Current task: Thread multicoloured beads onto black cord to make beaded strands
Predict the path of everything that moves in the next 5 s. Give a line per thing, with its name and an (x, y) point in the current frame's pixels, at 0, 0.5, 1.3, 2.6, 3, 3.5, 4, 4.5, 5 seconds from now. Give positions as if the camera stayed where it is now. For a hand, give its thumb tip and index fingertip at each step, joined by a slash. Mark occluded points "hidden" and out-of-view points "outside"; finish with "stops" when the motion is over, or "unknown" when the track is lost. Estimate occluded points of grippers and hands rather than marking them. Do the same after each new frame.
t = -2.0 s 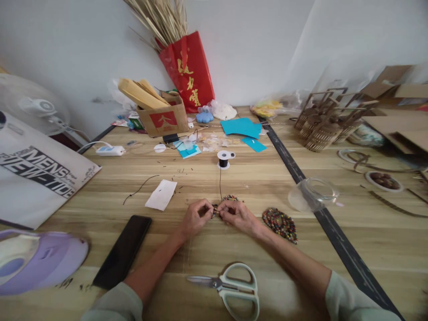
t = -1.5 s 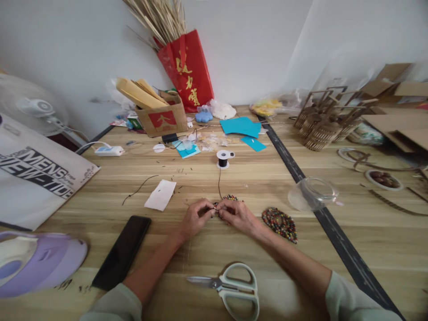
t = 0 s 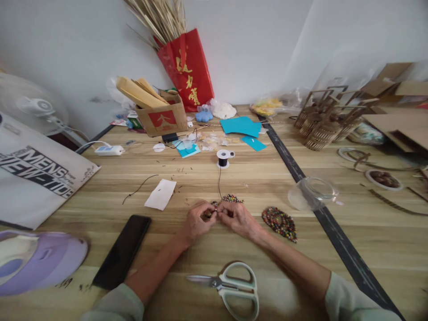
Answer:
black cord: (219, 185) (218, 185) (219, 185) (221, 185) (218, 185) (214, 188) (209, 189) (210, 188) (217, 187)

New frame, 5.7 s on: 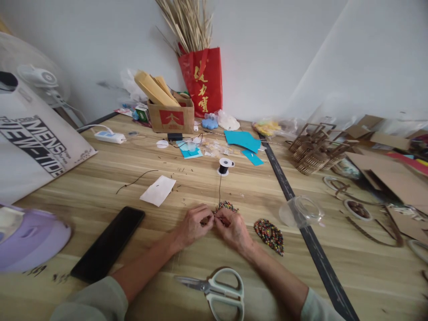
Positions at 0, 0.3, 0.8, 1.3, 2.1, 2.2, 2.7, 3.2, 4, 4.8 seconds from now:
multicoloured bead bracelet: (210, 218) (209, 216) (212, 216) (212, 216) (213, 218) (213, 216) (209, 224) (204, 220) (199, 211) (199, 210)
left hand: (211, 216)/(210, 223) (210, 215)/(210, 221) (209, 212)/(208, 217) (209, 210)/(209, 216) (212, 215)/(216, 206) (213, 217)/(216, 206) (212, 209)/(215, 204) (210, 217)/(211, 217) (206, 204)/(207, 203) (203, 201)/(205, 200)
right hand: (216, 218)/(215, 225) (215, 217)/(214, 221) (216, 212)/(212, 217) (215, 215)/(212, 219) (220, 210)/(216, 210) (220, 209)/(217, 209) (220, 210)/(217, 211) (221, 207)/(219, 204) (226, 209)/(223, 195) (221, 219)/(213, 206)

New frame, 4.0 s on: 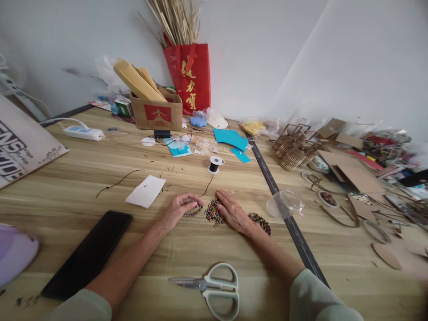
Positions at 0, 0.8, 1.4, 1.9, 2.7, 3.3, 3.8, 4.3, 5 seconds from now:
white-handled scissors: (209, 286) (209, 286) (209, 286) (209, 286) (204, 283) (217, 240) (207, 217) (211, 216) (209, 215)
left hand: (199, 202)/(200, 202) (196, 200)/(197, 199) (196, 199)/(197, 198) (195, 198)/(195, 196) (196, 199)/(196, 195) (196, 196)/(192, 198) (194, 195)/(190, 196) (198, 200)/(194, 199) (200, 201)/(196, 202)
right hand: (218, 206)/(215, 192) (214, 217)/(206, 204) (212, 223)/(204, 207) (213, 222)/(205, 204) (208, 278)/(203, 268) (222, 250)/(211, 230) (208, 225)/(208, 208) (211, 222)/(212, 206) (209, 221)/(209, 206)

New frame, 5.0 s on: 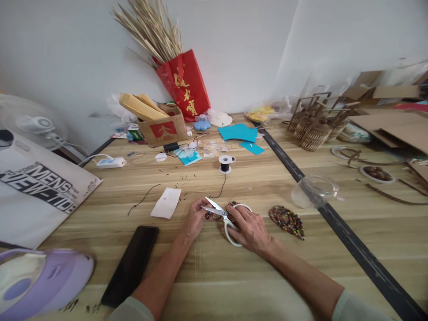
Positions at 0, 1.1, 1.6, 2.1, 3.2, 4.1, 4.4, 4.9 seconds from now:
multicoloured bead bracelet: (212, 213) (210, 210) (207, 206) (209, 202) (215, 206) (215, 206) (215, 206) (209, 202)
left hand: (214, 205)/(211, 207) (211, 203)/(208, 203) (206, 200)/(204, 199) (206, 199)/(204, 198) (212, 203)/(210, 202) (213, 203)/(210, 202) (213, 203)/(210, 202) (206, 199)/(204, 198)
right hand: (228, 223)/(225, 209) (229, 219)/(226, 204) (230, 220)/(227, 205) (225, 225)/(220, 225) (227, 217)/(223, 229) (227, 217)/(222, 223) (226, 217)/(222, 223) (224, 228)/(220, 227)

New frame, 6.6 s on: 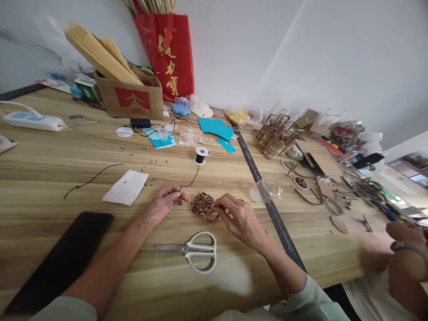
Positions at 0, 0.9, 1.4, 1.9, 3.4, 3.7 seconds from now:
multicoloured bead bracelet: (211, 213) (246, 217) (246, 218) (247, 218) hidden hidden
left hand: (181, 194)/(181, 193) (180, 192)/(179, 190) (181, 192)/(180, 190) (182, 190)/(181, 189) (186, 197)/(191, 199) (188, 195)/(191, 199)
right hand: (218, 208)/(214, 209) (254, 219)/(254, 221) (256, 217)/(254, 223) (262, 215)/(257, 222) (201, 206)/(194, 199) (202, 205)/(194, 198)

